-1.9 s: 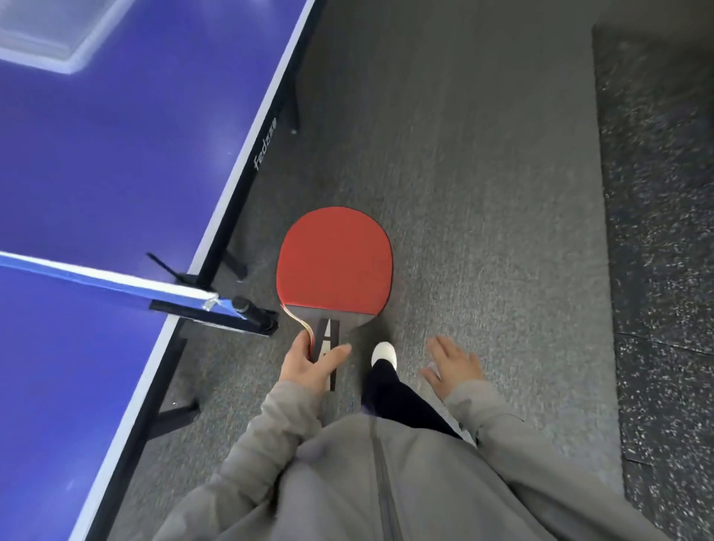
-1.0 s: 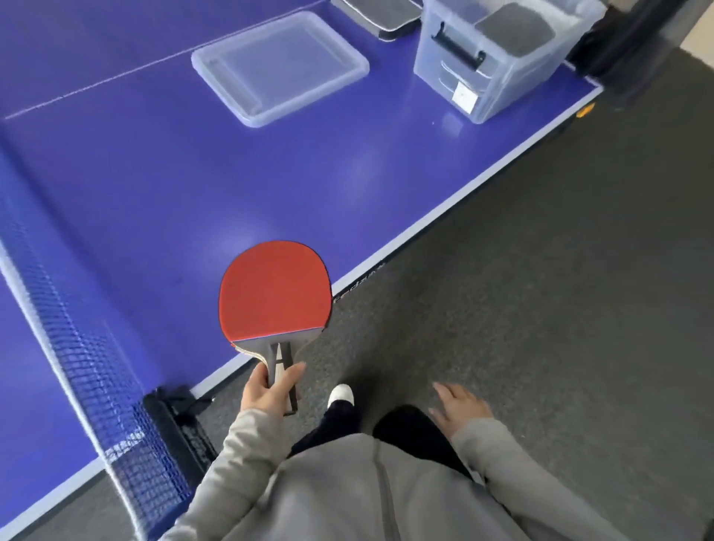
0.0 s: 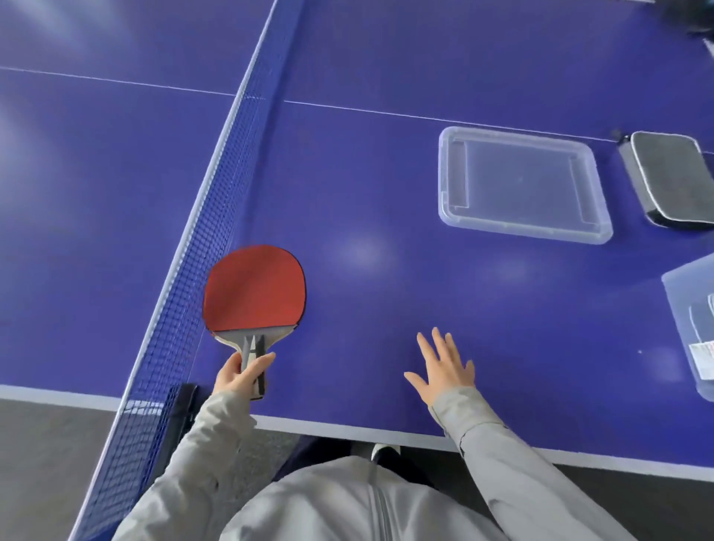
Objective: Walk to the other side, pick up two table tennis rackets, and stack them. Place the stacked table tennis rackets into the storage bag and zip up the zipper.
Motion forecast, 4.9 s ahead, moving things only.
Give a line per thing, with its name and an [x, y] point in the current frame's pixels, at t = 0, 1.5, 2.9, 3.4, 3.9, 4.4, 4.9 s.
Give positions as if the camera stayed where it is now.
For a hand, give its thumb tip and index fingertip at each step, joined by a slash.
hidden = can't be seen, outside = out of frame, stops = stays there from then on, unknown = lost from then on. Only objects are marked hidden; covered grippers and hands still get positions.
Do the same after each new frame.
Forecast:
stacked red table tennis rackets: [254, 306] [251, 288] stops
gray zippered racket bag: [672, 178] [672, 178] [672, 178] [672, 178] [670, 181] outside outside
left hand: [270, 356]/[259, 365] [290, 347]/[259, 330] outside outside outside outside [693, 136]/outside
right hand: [407, 369]/[421, 332] [405, 393]/[428, 354] outside outside [698, 188]/[713, 196] outside outside

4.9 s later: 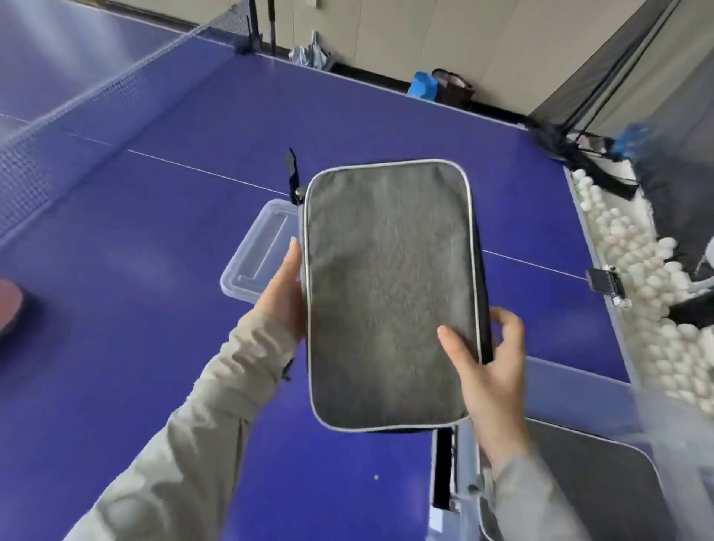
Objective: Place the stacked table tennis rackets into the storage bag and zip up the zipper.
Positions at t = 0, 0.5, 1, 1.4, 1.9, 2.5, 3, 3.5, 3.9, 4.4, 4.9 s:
gray zippered racket bag: [390, 296] [47, 386] outside [12, 407] [35, 345] [54, 338] [121, 400] [95, 410] [50, 385] [127, 406] [123, 407]
left hand: [297, 236]/[335, 245] [60, 361]/[31, 327] [11, 403]/[16, 365] outside outside [9, 325]/[3, 343] [63, 358]/[86, 354] [111, 406]/[133, 356] [14, 372]/[31, 361] [12, 403]/[22, 353] outside
right hand: [439, 328]/[478, 313] [72, 253]/[69, 249] [12, 334]/[21, 338] [205, 347]/[189, 355] [157, 415]/[140, 416] [22, 469]/[22, 484] [221, 404]/[205, 394] [65, 454]/[92, 406] [95, 404]/[98, 385] [195, 466]/[245, 438] [172, 475]/[209, 435]

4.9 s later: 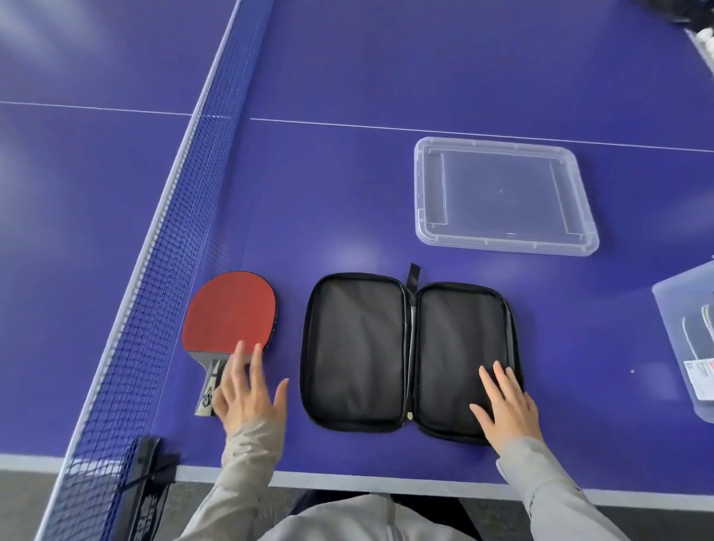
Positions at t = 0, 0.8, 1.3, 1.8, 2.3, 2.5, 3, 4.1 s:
stacked red table tennis rackets: [228, 328] [238, 327] [429, 328] [459, 338] [465, 342] [466, 343] [466, 343] hidden
gray zippered racket bag: [409, 356] [409, 356] [409, 356] [409, 356] [409, 356] [409, 356] [405, 356] [463, 360]
left hand: [286, 391]/[257, 353] [241, 385]/[231, 399] [430, 386]/[411, 386] [467, 392]/[446, 392] [483, 389]/[445, 386] [383, 382]/[348, 379] [317, 408]/[303, 386] [449, 345]/[422, 343]
right hand: [474, 401]/[484, 365] [474, 402]/[493, 363] [503, 417]/[518, 374] [502, 424]/[519, 378] [504, 424]/[520, 379] [505, 425]/[520, 379] [503, 423]/[519, 378] [525, 371]/[527, 345]

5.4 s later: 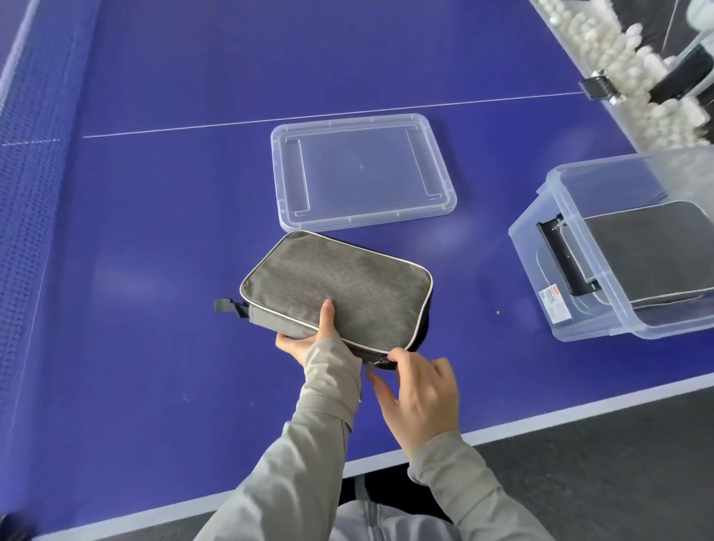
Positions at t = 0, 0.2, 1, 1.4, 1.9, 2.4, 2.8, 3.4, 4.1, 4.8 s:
gray zippered racket bag: [337, 296] [327, 300] [308, 307] [334, 313] [330, 326] [304, 342] [301, 352] [293, 294] [476, 369] [669, 355]
left hand: [330, 300]/[292, 323] [325, 304]/[290, 333] [299, 309]/[268, 341] [300, 319]/[283, 324] [280, 330]/[270, 298] [272, 359]/[265, 286] [282, 363]/[274, 297] [262, 317]/[249, 310] [400, 364]/[389, 322] [638, 374]/[624, 326]
right hand: [374, 365]/[391, 358] [372, 360]/[378, 358] [374, 357]/[381, 366] [445, 306]/[447, 310] [406, 283]/[412, 279] [397, 248]/[396, 241] [330, 258]/[331, 251] [340, 318]/[356, 310] [643, 414]/[626, 388] outside

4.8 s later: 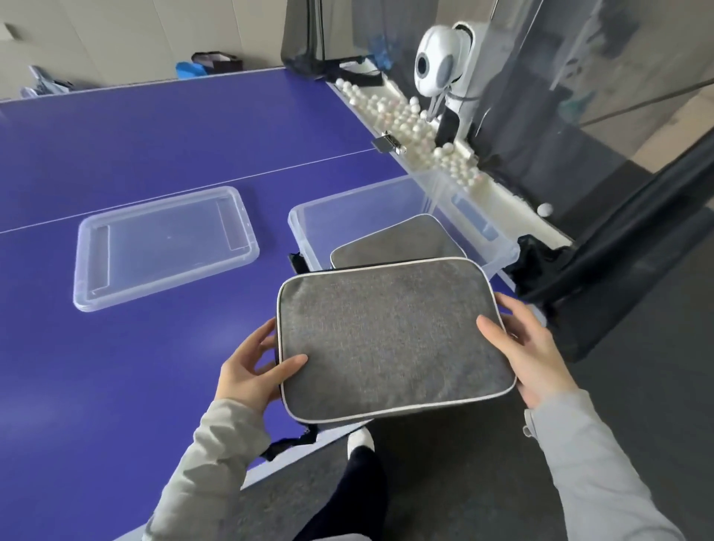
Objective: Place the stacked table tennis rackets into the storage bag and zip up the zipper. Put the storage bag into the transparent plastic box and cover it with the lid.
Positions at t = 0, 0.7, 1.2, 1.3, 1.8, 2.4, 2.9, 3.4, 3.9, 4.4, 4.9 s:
gray zippered racket bag: [394, 339] [402, 250] [396, 268] [394, 267] [393, 262] stops
transparent plastic box lid: [166, 245] [166, 245] [166, 245] [166, 245] [166, 245] [166, 245] [166, 245] [166, 240] [147, 217] [271, 185] [403, 221]
left hand: [300, 360]/[279, 321] [370, 261]/[338, 239] [374, 275]/[334, 263] [374, 273]/[336, 262] [377, 265]/[339, 265] [236, 300]/[189, 301] [89, 303]/[44, 308] [116, 276]/[83, 287] [93, 258]/[58, 278] [206, 231]/[166, 237] [358, 273]/[308, 277]
right hand: [480, 320]/[484, 295] [444, 219]/[451, 198] [441, 242]/[447, 212] [441, 242]/[446, 213] [442, 241]/[447, 217] [386, 204]/[395, 178] [215, 232]/[235, 216] [232, 244]/[258, 238] [215, 205]/[239, 197] [355, 186]/[377, 174] [484, 220]/[501, 205]

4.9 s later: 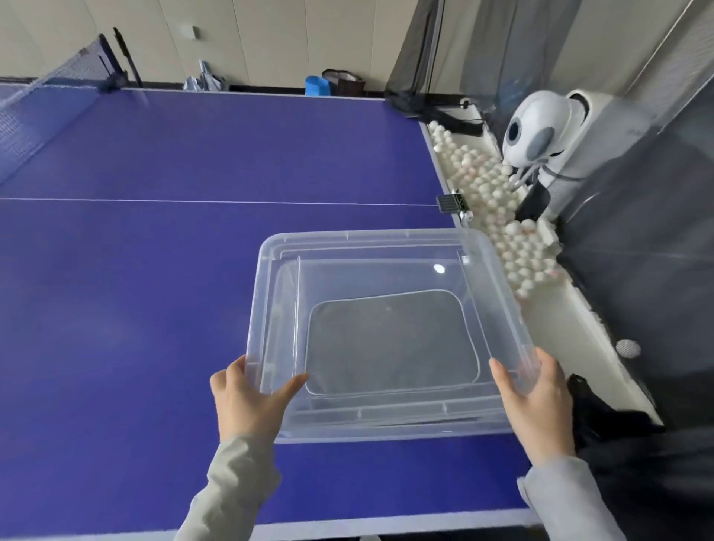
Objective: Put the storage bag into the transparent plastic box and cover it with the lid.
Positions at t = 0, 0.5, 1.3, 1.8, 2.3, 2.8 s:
transparent plastic box lid: [388, 326] [396, 342] stops
left hand: [304, 374]/[254, 354] [315, 390]/[278, 371] [296, 339]/[279, 362] [297, 349]/[263, 330] stops
right hand: [494, 363]/[531, 347] [495, 388]/[531, 372] [486, 330]/[498, 345] [489, 334]/[506, 335] [485, 342]/[520, 329] [484, 341]/[516, 327]

